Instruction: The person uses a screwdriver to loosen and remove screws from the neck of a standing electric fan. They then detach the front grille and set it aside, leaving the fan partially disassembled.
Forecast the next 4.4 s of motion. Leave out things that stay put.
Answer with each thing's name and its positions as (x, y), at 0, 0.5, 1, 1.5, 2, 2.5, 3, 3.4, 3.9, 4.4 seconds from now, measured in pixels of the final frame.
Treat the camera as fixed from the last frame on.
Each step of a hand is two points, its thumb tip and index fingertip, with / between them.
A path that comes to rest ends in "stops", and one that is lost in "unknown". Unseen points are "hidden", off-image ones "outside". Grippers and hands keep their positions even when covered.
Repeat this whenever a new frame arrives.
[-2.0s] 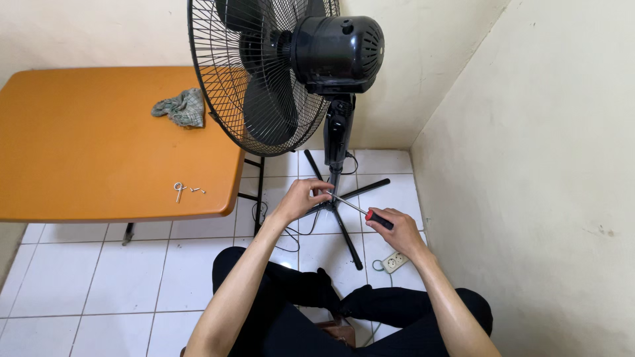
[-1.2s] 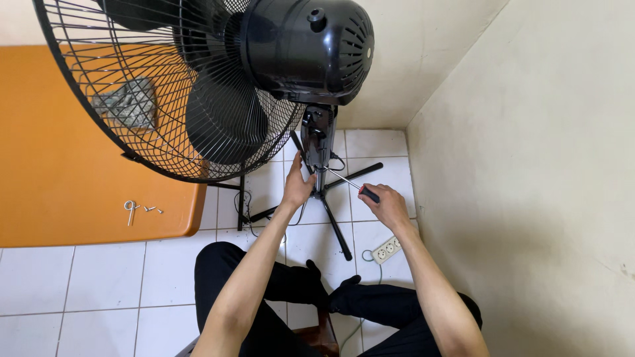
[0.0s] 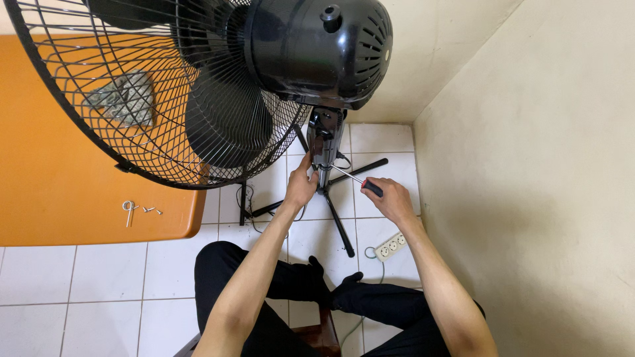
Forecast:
red and black screwdriver: (361, 182) (357, 176) (355, 176) (354, 173) (356, 175) (355, 176) (355, 175) (358, 177) (352, 181) (344, 185)
left hand: (316, 172)/(309, 149) (316, 176)/(309, 149) (317, 177)/(309, 149) (315, 180)/(307, 152) (317, 181)/(308, 153) (317, 181)/(308, 153) (319, 180)/(309, 154) (338, 162)/(313, 148) (342, 129)/(304, 121) (336, 140)/(305, 119)
right hand: (362, 191)/(368, 181) (361, 185)/(366, 173) (359, 186)/(364, 178) (358, 182)/(364, 172) (359, 183)/(364, 174) (360, 185)/(368, 176) (358, 186)/(367, 174) (361, 183)/(364, 175) (357, 190)/(361, 180) (348, 196)/(351, 183)

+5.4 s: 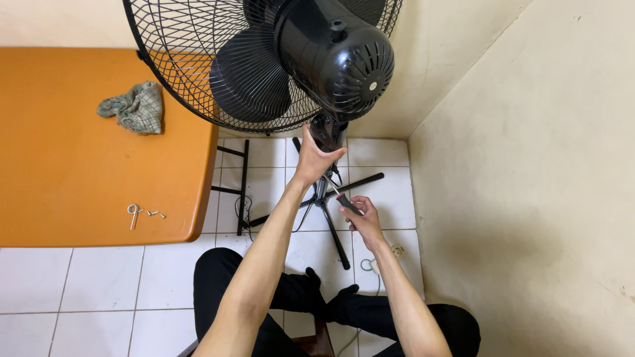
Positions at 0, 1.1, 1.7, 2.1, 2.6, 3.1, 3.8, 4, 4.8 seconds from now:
left hand: (345, 151)/(319, 123) (344, 149)/(318, 124) (346, 150)/(320, 125) (349, 150)/(322, 125) (348, 150)/(322, 124) (349, 152)/(322, 125) (302, 183)/(310, 151) stops

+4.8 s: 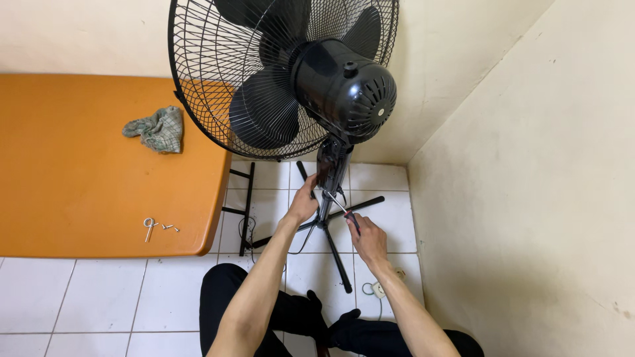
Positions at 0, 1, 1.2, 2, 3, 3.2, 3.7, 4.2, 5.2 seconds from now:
red and black screwdriver: (347, 213) (345, 215) (345, 215) (363, 221) (232, 201) (217, 201) (213, 208) (249, 201) (338, 216)
black standing fan: (323, 111) (322, 112) (322, 112) (310, 121) stops
small silver screw: (177, 229) (177, 229) (177, 229) (177, 229) hidden hidden hidden hidden (315, 228)
left hand: (309, 201)/(317, 172) (311, 202)/(316, 171) (313, 202)/(316, 170) (311, 202)/(309, 181) (193, 220)/(186, 205) (186, 222)/(185, 210) (194, 223)/(190, 220) (234, 223)/(227, 215) (314, 222)/(315, 214)
right hand: (348, 221)/(353, 218) (345, 222)/(345, 216) (349, 220)/(343, 221) (362, 232)/(365, 225) (233, 213)/(233, 208) (217, 210)/(216, 206) (213, 215)/(213, 213) (237, 219)/(247, 209) (321, 224)/(327, 218)

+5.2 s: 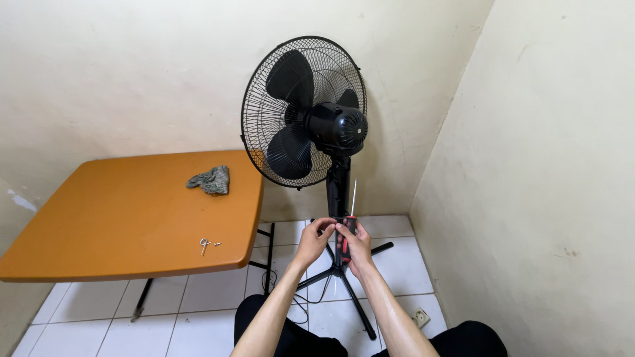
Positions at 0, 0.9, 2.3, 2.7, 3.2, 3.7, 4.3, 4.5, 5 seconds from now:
red and black screwdriver: (351, 219) (377, 221) (365, 239) (366, 240) (364, 241) (350, 239) (338, 240) (342, 241) (356, 237)
small silver screw: (334, 225) (359, 226) (351, 198) (351, 198) (346, 199) (328, 203) (319, 204) (324, 203) (347, 201)
left hand: (333, 226)/(334, 222) (358, 226)/(360, 228) (343, 196)/(351, 199) (344, 197)/(351, 200) (342, 198)/(347, 200) (327, 201)/(331, 203) (318, 205)/(323, 205) (322, 205)/(327, 204) (320, 199)/(319, 194)
right hand: (339, 225)/(343, 223) (363, 229)/(369, 225) (366, 248)/(363, 243) (367, 249)/(364, 244) (364, 249)/(362, 244) (349, 248)/(352, 241) (335, 250)/(342, 241) (340, 250)/(346, 241) (354, 246)/(358, 238)

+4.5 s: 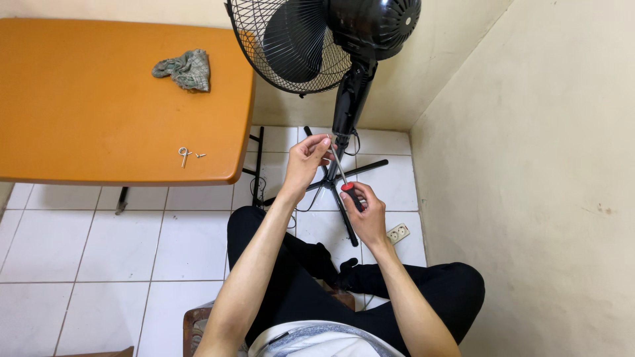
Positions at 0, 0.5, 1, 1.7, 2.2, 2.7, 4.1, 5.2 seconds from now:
red and black screwdriver: (346, 183) (363, 180) (360, 179) (366, 176) (376, 177) (371, 169) (356, 149) (350, 158)
small silver screw: (329, 139) (356, 137) (353, 140) (362, 141) (376, 136) (368, 126) hidden hidden
left hand: (327, 140)/(331, 138) (323, 131)/(321, 124) (291, 82)/(279, 93) (281, 72)/(262, 94) (367, 95)/(335, 74) (352, 98)/(338, 71) (348, 123)/(349, 99) (347, 130)/(343, 99)
right hand: (343, 194)/(350, 183) (359, 190)/(364, 180) (357, 189)/(360, 181) (362, 187)/(366, 179) (372, 188)/(374, 181) (369, 179)/(368, 174) (358, 147)/(348, 152) (353, 159)/(345, 161)

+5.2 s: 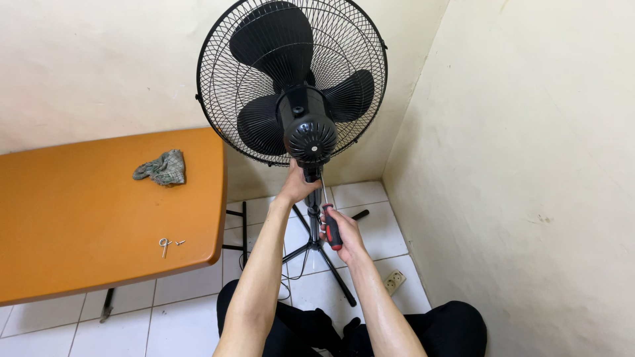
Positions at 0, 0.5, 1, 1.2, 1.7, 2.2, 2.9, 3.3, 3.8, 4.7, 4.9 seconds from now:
left hand: (321, 183)/(312, 157) (319, 187)/(310, 157) (320, 190)/(312, 164) (319, 189)/(312, 163) (319, 187)/(310, 163) (319, 187)/(308, 162) (320, 187)/(307, 157) (320, 185)/(310, 155) (313, 167)/(306, 150) (320, 180)/(308, 152) (320, 181)/(306, 150)
right hand: (330, 209)/(324, 212) (333, 214)/(325, 218) (336, 215)/(330, 220) (336, 216)/(324, 220) (333, 221)/(333, 221) (325, 224)/(334, 216) (326, 223)/(335, 218) (339, 219)/(332, 219) (343, 217)/(339, 219) (341, 215)/(341, 212) (340, 211)/(338, 209)

